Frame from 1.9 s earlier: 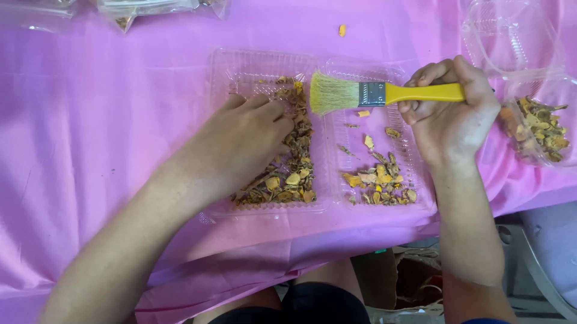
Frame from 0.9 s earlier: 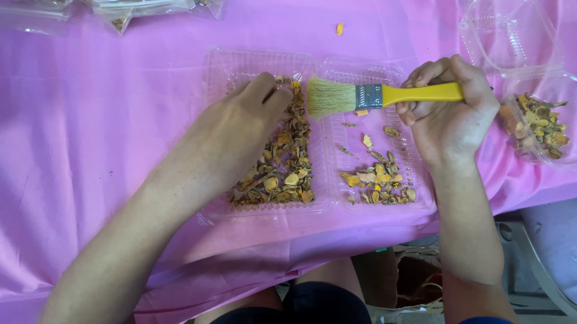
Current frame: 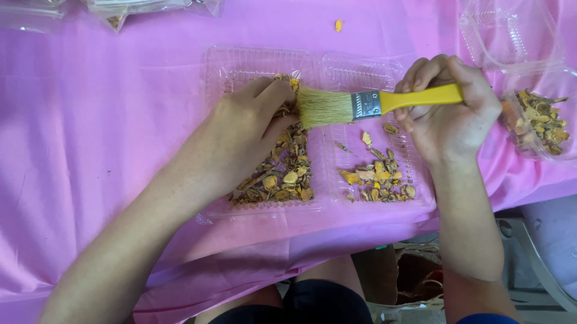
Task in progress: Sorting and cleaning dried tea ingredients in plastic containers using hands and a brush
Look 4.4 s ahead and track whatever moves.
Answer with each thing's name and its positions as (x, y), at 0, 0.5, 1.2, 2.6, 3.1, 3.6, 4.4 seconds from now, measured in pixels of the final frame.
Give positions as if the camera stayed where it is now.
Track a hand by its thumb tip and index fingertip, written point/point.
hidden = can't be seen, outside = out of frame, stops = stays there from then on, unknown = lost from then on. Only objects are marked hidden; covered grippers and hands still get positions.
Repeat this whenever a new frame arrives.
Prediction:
yellow-handled paintbrush: (380, 103) (376, 96) (372, 111) (391, 73) (385, 79) (384, 81) (373, 108)
left hand: (289, 120)/(288, 111) (288, 117)/(289, 108) (277, 126)/(299, 47) (290, 134)/(302, 118) (248, 147)/(260, 154) (262, 131)/(264, 106) (279, 140)/(268, 120)
right hand: (450, 64)/(418, 87) (448, 60)/(414, 82) (441, 61)/(407, 93) (463, 54)/(433, 68) (454, 54)/(423, 70) (453, 54)/(423, 73) (439, 63)/(407, 89)

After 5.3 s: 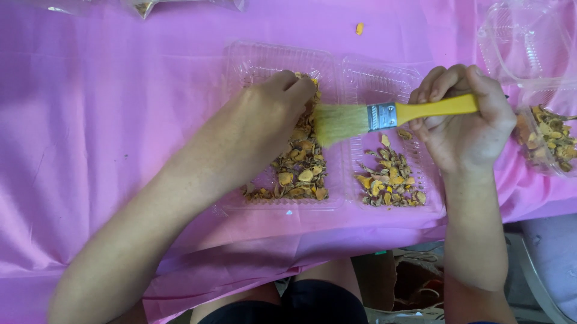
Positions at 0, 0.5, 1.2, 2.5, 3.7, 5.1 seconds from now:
yellow-handled paintbrush: (397, 114) (387, 112) (402, 80) (404, 83) (409, 84) (399, 98)
brown dried root piece: hidden hidden (308, 98) (331, 110) hidden hidden
left hand: (257, 114)/(289, 121) (275, 102)/(322, 46) (291, 104)/(325, 52) (328, 109)/(344, 69) (353, 165)/(368, 158) (263, 138)/(257, 160)
right hand: (469, 73)/(433, 96) (477, 67)/(429, 102) (504, 63)/(447, 84) (483, 59)/(446, 82) (488, 61)/(448, 81) (479, 65)/(437, 91)

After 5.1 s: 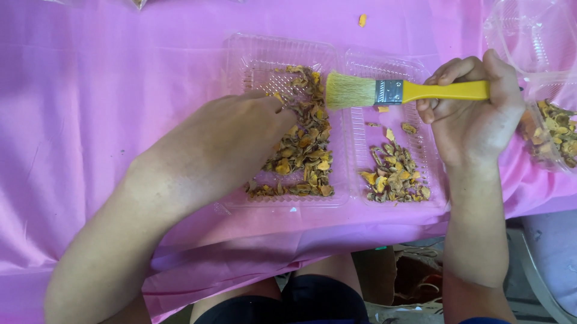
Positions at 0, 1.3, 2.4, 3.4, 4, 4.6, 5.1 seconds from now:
yellow-handled paintbrush: (404, 91) (409, 129) (428, 98) (418, 86) (417, 86) (417, 89) (401, 117)
pinch of tan and orange dried slices: hidden (323, 89) (335, 93) (375, 180) stops
pale yellow dried slice: hidden hidden hidden hidden hidden (307, 110) (311, 99)
left hand: (265, 133)/(259, 154) (316, 93)/(314, 96) (327, 89)/(321, 95) (305, 147)/(311, 126) (294, 160)/(314, 130) (288, 108)/(287, 118) (299, 108)/(309, 105)
right hand: (488, 56)/(444, 83) (520, 74)/(456, 112) (557, 79)/(468, 100) (539, 62)/(459, 83) (540, 60)/(456, 87) (534, 60)/(457, 87) (506, 67)/(441, 105)

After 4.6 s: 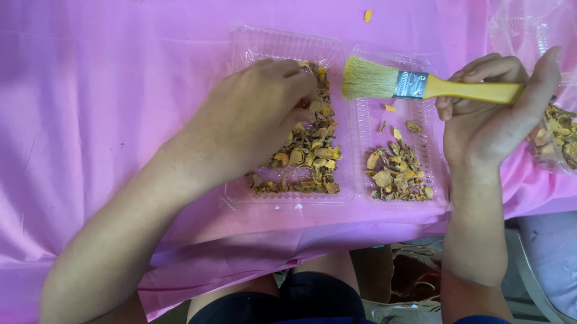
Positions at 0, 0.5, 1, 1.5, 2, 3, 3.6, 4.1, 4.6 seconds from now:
yellow-handled paintbrush: (428, 86) (411, 115) (415, 114) (415, 112) (428, 89) (415, 99) (426, 102) (423, 102) (432, 84)
pale yellow dried slice: (315, 105) (320, 94) (321, 97) (322, 96) (322, 88) (332, 84) (331, 89) (334, 93) (333, 95)
left hand: (296, 104)/(294, 113) (307, 104)/(318, 101) (306, 106)/(320, 104) (308, 102)/(320, 106) (313, 99)/(324, 96) (332, 95)/(327, 97) (332, 99)/(334, 96) (338, 101)/(341, 100) (336, 107)/(338, 103)
right hand: (550, 59)/(469, 86) (522, 66)/(453, 103) (505, 69)/(456, 102) (501, 65)/(453, 101) (525, 57)/(471, 86) (521, 54)/(454, 90) (531, 55)/(465, 92) (528, 55)/(463, 93) (534, 56)/(475, 85)

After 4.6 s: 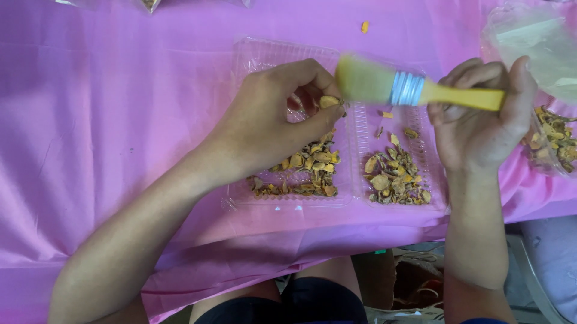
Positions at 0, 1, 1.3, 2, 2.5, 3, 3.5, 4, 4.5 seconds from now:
yellow-handled paintbrush: (424, 91) (425, 86) (424, 87) (416, 90) (415, 91) (413, 115) (427, 95) (408, 124) (424, 88)
pale yellow dried slice: (329, 102) (368, 156) hidden hidden hidden hidden hidden hidden hidden
curled brown dried slices: hidden hidden hidden hidden hidden (319, 112) (328, 95) (329, 86) (335, 77)
left hand: (332, 112)/(334, 109) (367, 161)/(365, 164) (372, 162)/(385, 144) (308, 177)/(316, 173) (303, 150)/(318, 152) (315, 127)/(308, 114) (324, 103)/(325, 93) (326, 97)/(325, 88) (325, 91)/(334, 74)
right hand: (517, 64)/(464, 91) (522, 62)/(462, 86) (522, 61)/(463, 85) (516, 57)/(456, 86) (515, 58)/(455, 87) (514, 65)/(452, 104) (531, 67)/(465, 93) (522, 70)/(448, 107) (539, 59)/(461, 85)

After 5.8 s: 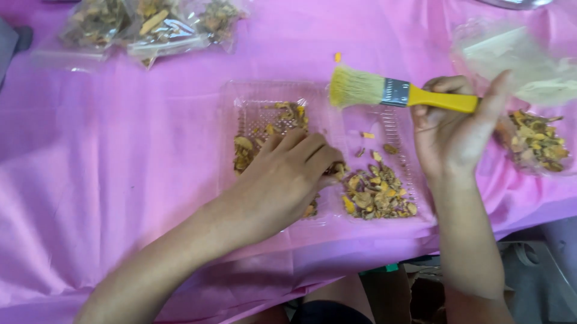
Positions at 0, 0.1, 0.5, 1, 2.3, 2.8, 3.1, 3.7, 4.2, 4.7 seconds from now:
yellow-handled paintbrush: (408, 95) (408, 93) (409, 85) (409, 83) (363, 92) (371, 98) (372, 100) (378, 98) (377, 103) (374, 102)
curled brown dried slices: (338, 170) (336, 169) (400, 163) hidden hidden hidden hidden hidden hidden hidden
small dried root fragment: hidden hidden hidden hidden hidden hidden hidden hidden (297, 110) (302, 77)
left hand: (334, 183)/(337, 163) (337, 180)/(337, 163) (362, 164)/(396, 154) (331, 148)/(368, 146) (285, 169)/(307, 111) (285, 114)/(281, 124) (284, 146)/(297, 117) (309, 178)/(315, 127) (276, 109)/(280, 126) (299, 83)/(291, 90)
right hand: (503, 77)/(436, 92) (498, 76)/(435, 92) (497, 73)/(439, 89) (497, 71)/(440, 83) (408, 102)/(394, 91) (423, 96)/(403, 94) (426, 95)/(405, 95) (431, 91)/(408, 92) (431, 94)/(413, 97) (428, 95)/(407, 95)

